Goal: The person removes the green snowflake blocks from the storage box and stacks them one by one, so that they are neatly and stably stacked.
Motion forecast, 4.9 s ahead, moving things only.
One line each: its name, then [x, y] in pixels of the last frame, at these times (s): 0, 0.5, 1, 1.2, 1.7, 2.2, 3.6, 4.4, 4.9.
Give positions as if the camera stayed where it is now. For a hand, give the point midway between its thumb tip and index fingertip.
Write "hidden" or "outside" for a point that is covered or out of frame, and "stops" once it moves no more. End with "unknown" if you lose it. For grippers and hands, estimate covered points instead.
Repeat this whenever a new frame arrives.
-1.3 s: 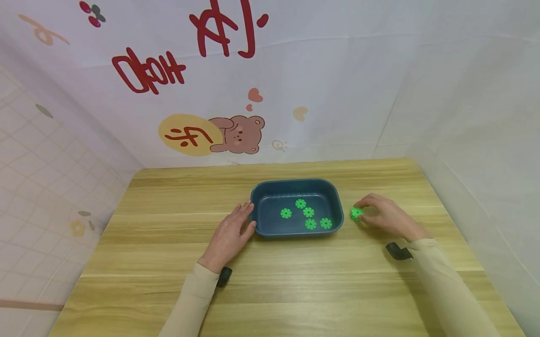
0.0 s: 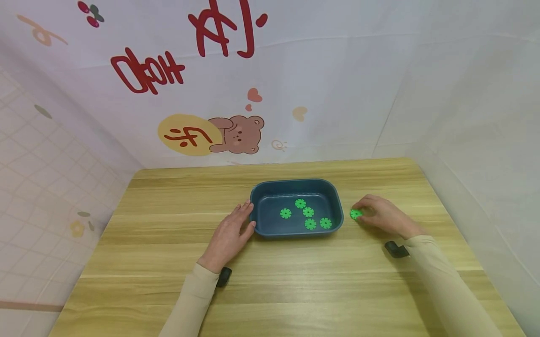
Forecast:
right hand: [357, 215] [357, 216] [358, 211] [356, 206] [341, 203] [316, 208] [286, 213] [284, 216] [286, 218]

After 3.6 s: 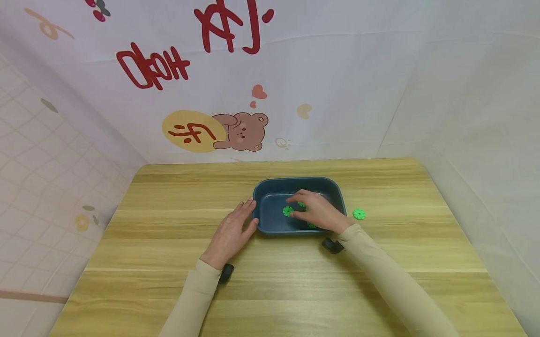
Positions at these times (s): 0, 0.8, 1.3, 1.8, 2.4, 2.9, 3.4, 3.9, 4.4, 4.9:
green snowflake block: [288, 211] [288, 212] [289, 213] [290, 209] [298, 204] [306, 202] [316, 200] [329, 200] [343, 201] [356, 203]
right hand: [289, 211] [287, 214] [288, 216] [290, 211] [298, 207] [306, 206] [315, 204] [329, 203] [344, 204] [357, 207]

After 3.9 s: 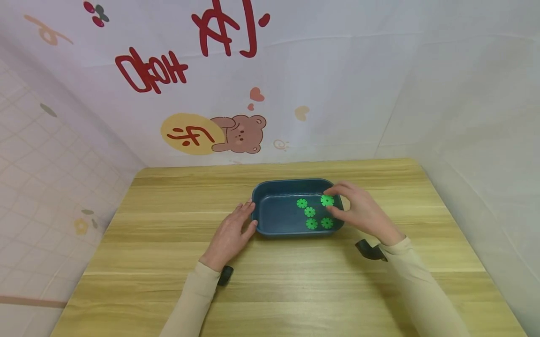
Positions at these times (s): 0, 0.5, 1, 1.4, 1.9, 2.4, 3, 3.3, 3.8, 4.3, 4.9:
green snowflake block: [327, 200] [341, 201] [354, 204] [360, 207] [361, 210] [360, 212] stops
right hand: [327, 203] [341, 204] [355, 208] [361, 209] [364, 211] stops

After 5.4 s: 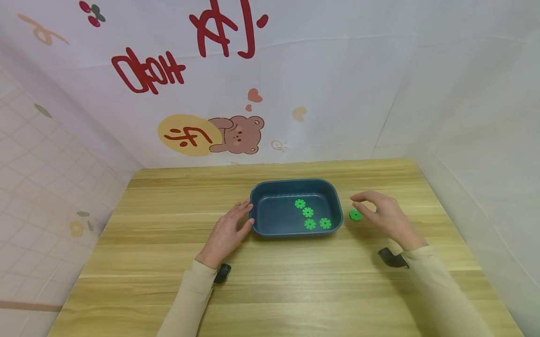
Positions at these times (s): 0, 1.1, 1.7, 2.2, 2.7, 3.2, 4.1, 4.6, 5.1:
green snowflake block: [300, 203] [300, 203] [300, 203] [299, 204] [296, 211] stops
right hand: [355, 203] [312, 207] [298, 206] [295, 207] [292, 214] stops

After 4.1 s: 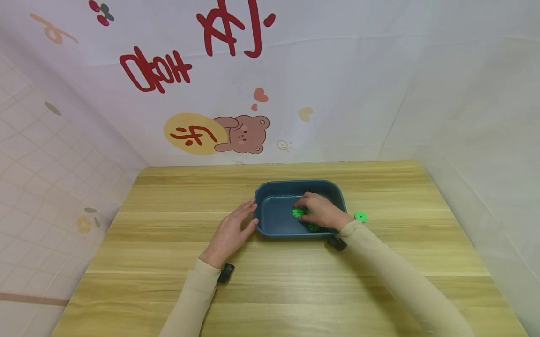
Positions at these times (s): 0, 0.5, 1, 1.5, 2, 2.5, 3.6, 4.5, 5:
green snowflake block: [298, 213] [299, 214] [299, 213] [304, 208] [312, 209] [325, 207] [355, 206] [363, 211] [362, 213]
right hand: [297, 214] [298, 216] [298, 214] [303, 211] [310, 212] [325, 210] [356, 208] [364, 212] [364, 214]

